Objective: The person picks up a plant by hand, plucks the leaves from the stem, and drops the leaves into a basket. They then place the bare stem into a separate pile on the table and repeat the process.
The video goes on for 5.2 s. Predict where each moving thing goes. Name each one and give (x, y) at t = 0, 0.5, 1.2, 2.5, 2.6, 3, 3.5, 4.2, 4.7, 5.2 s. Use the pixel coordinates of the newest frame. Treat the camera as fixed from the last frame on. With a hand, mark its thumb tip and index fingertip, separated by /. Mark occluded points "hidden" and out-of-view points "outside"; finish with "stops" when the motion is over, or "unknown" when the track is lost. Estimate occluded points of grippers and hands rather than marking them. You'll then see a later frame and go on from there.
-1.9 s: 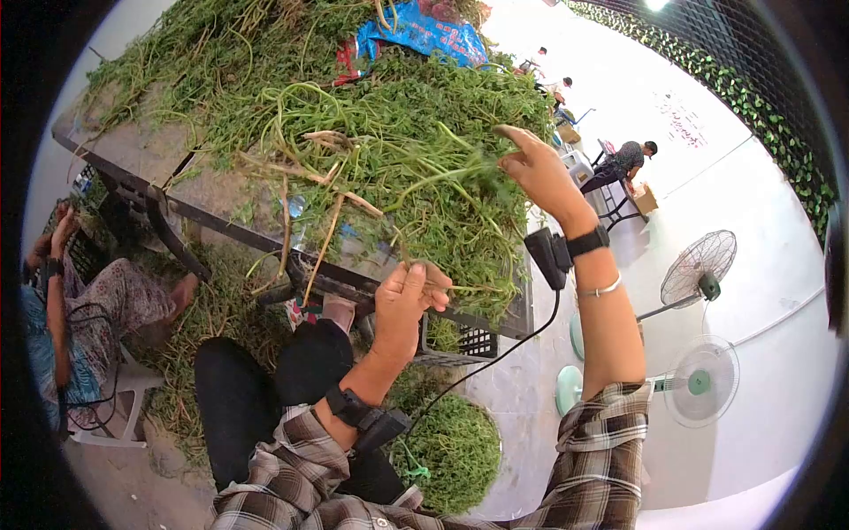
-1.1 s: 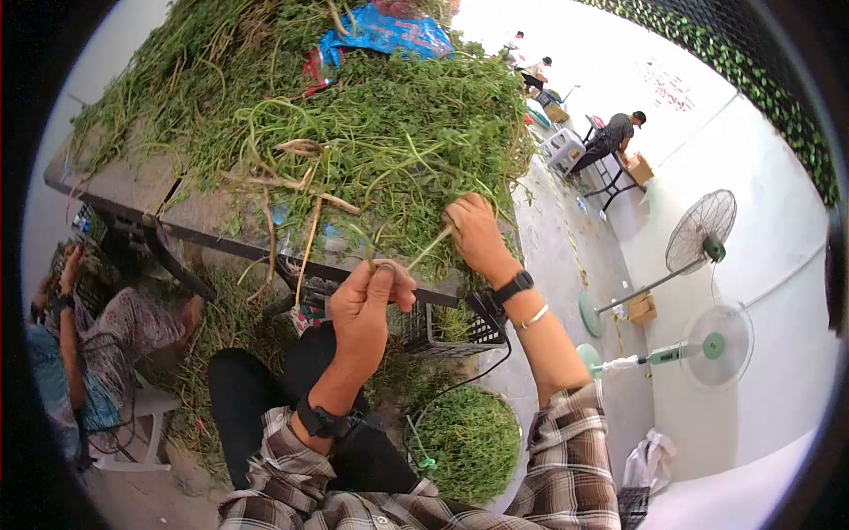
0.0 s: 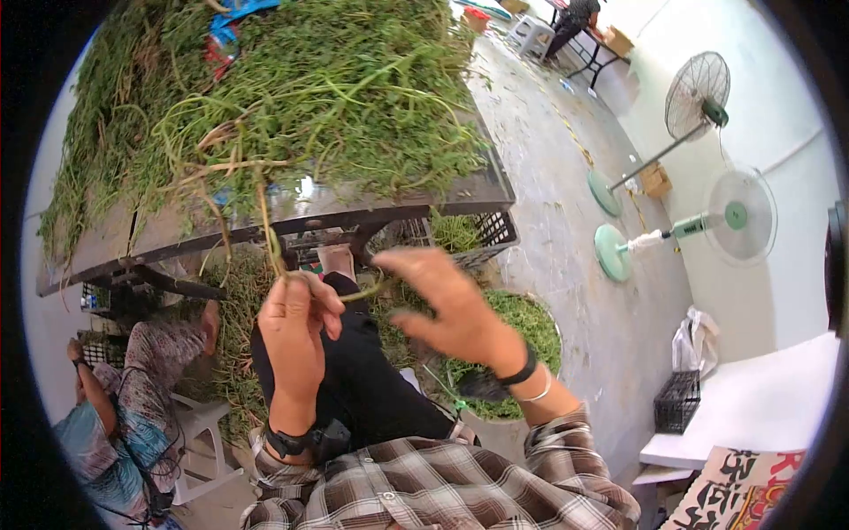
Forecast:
thin green stem: (345, 298) (422, 343) hidden hidden hidden hidden hidden hidden hidden hidden
leafy plant with thick brown root: (252, 119) (252, 119) (252, 119) (252, 119) (252, 119) (252, 119) (252, 119) (252, 119) (231, 96) (252, 94)
left hand: (293, 276)/(317, 287) (359, 304)/(362, 295) (237, 328)/(242, 318) (188, 301)/(192, 289) (181, 287)/(183, 273) (258, 220)/(248, 169) (222, 191)/(223, 162) (211, 204)/(219, 181) (188, 149)/(190, 129) (205, 130)/(205, 121)
right hand: (398, 312)/(385, 261) (453, 352)/(445, 344) (474, 250)/(471, 250) (219, 279)/(215, 305) (223, 269)/(216, 294) (273, 199)/(257, 219) (275, 201)/(260, 221) stops

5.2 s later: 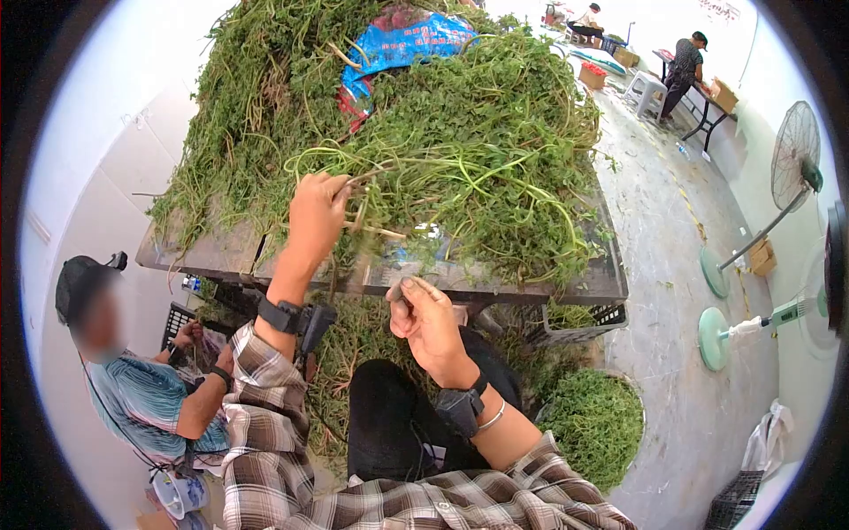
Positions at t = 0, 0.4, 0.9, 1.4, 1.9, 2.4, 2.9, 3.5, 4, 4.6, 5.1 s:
branching green plant with pale root: (316, 159) (316, 159) (316, 159) (316, 159) (316, 159) (316, 159) (316, 159) (310, 181) (259, 152) (299, 227) (333, 256)
leafy plant with thick brown root: (391, 164) (390, 181) (395, 172) (404, 170) (379, 187) (379, 187) (379, 187) (379, 187) (379, 187) (379, 187) hidden
left hand: (345, 192)/(345, 183) (351, 231)/(352, 212) (362, 190)/(360, 183) (378, 209)/(378, 187) (341, 213)/(336, 192) (320, 265)/(309, 251) (302, 236)/(288, 222) (304, 204)/(308, 206) (216, 160)/(226, 158) (292, 284)/(293, 276) (359, 354)/(359, 334)
right hand: (408, 281)/(394, 296) (403, 281)/(389, 294) (402, 282)/(388, 295) (405, 282)/(393, 295) (415, 277)/(400, 288) (413, 277)/(399, 286) (406, 280)/(392, 290) (397, 284)/(384, 296) (396, 285)/(383, 297) (364, 297)/(349, 297) (342, 315)/(338, 299)

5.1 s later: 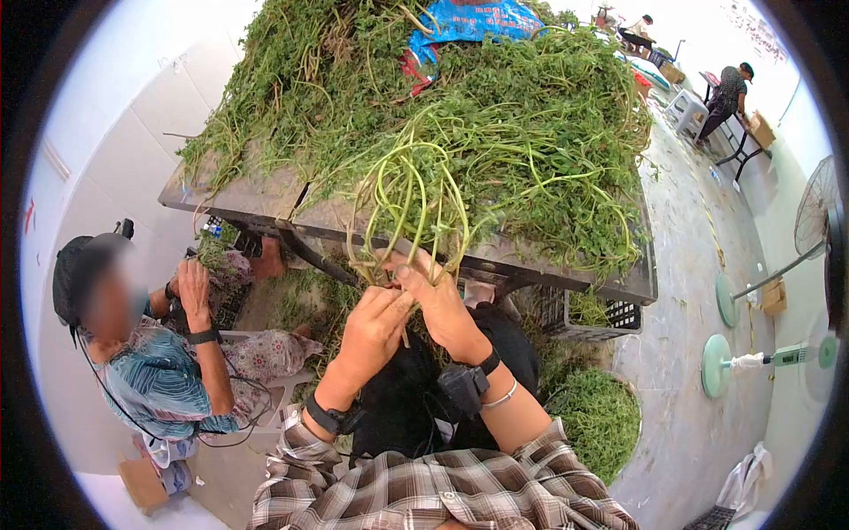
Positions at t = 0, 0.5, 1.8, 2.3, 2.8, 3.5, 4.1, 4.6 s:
branching green plant with pale root: (409, 205) (412, 206) (418, 208) (411, 215) (415, 220) (431, 214) (404, 236) (398, 239)
left hand: (405, 314)/(411, 293) (369, 319)/(372, 306) (276, 244)/(281, 248) (317, 265)/(332, 276) (293, 259)/(307, 269) (274, 268)/(296, 271) (376, 319)/(376, 329) (385, 335)/(380, 334)
right hand: (401, 269)/(392, 254) (413, 264)/(398, 265) (451, 246)/(445, 279) (407, 267)/(398, 273) (409, 265)/(397, 276) (426, 254)/(411, 271) (375, 300)/(374, 280) (369, 299)/(370, 295)

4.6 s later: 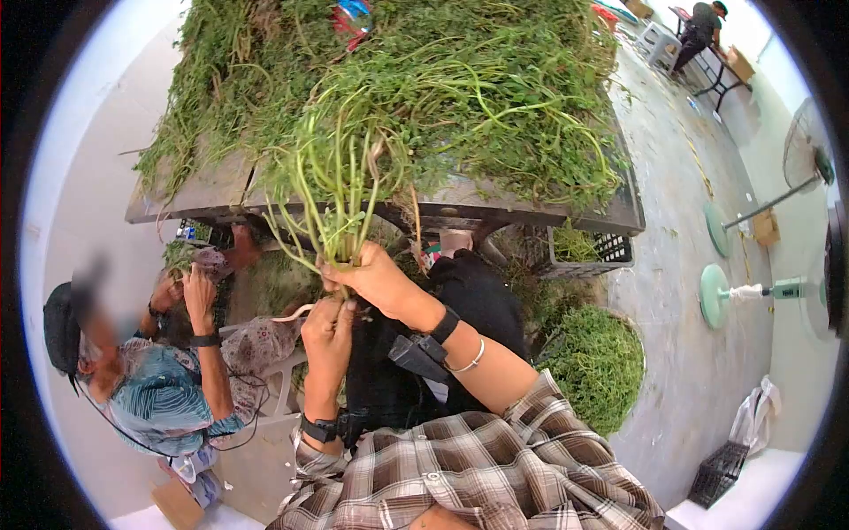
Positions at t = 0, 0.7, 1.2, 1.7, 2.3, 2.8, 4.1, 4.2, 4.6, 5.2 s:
branching green plant with pale root: (338, 199) (343, 195) (348, 184) (363, 181) (362, 180) (356, 184) (371, 173) (369, 177) (386, 176) (378, 183)
handful of green leaves: hidden hidden hidden hidden hidden (293, 208) (243, 280) (251, 296) (285, 278) (285, 288)
left hand: (348, 303)/(344, 303) (275, 255)/(257, 222) (276, 214)/(265, 189) (274, 230)/(279, 225) (298, 257)/(288, 236) (278, 206)/(292, 207) (229, 261)/(235, 262) (228, 269)/(235, 271) (297, 270)/(288, 257) (273, 272)/(285, 272)
right hand: (322, 268)/(323, 264) (332, 254)/(338, 260) (338, 250)/(347, 246) (340, 243)/(350, 243) (343, 240)/(349, 236) (343, 244)/(350, 244) (362, 229)/(369, 232) (355, 231)/(363, 230) (361, 227)/(366, 227) (349, 238)/(360, 239)

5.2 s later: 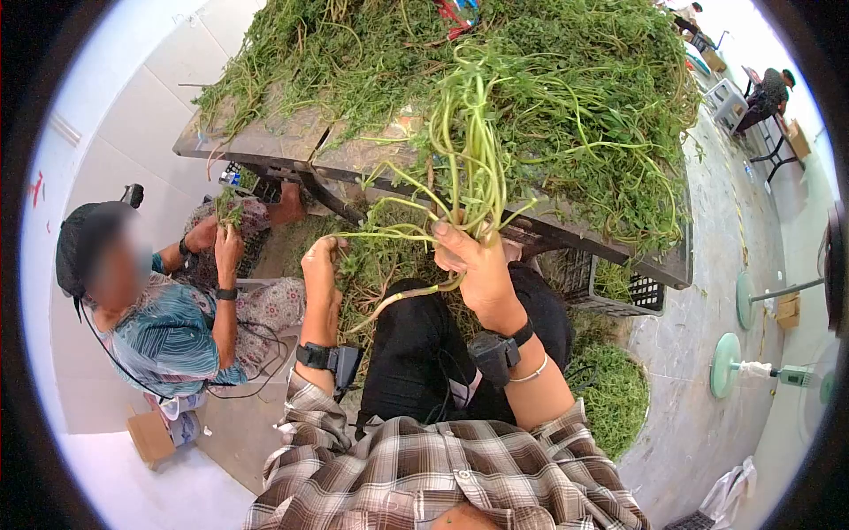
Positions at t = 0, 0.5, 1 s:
handful of green leaves: (337, 258) (319, 274) hidden
left hand: (328, 240)/(341, 242) (314, 238)/(324, 244) (383, 224)/(371, 192)

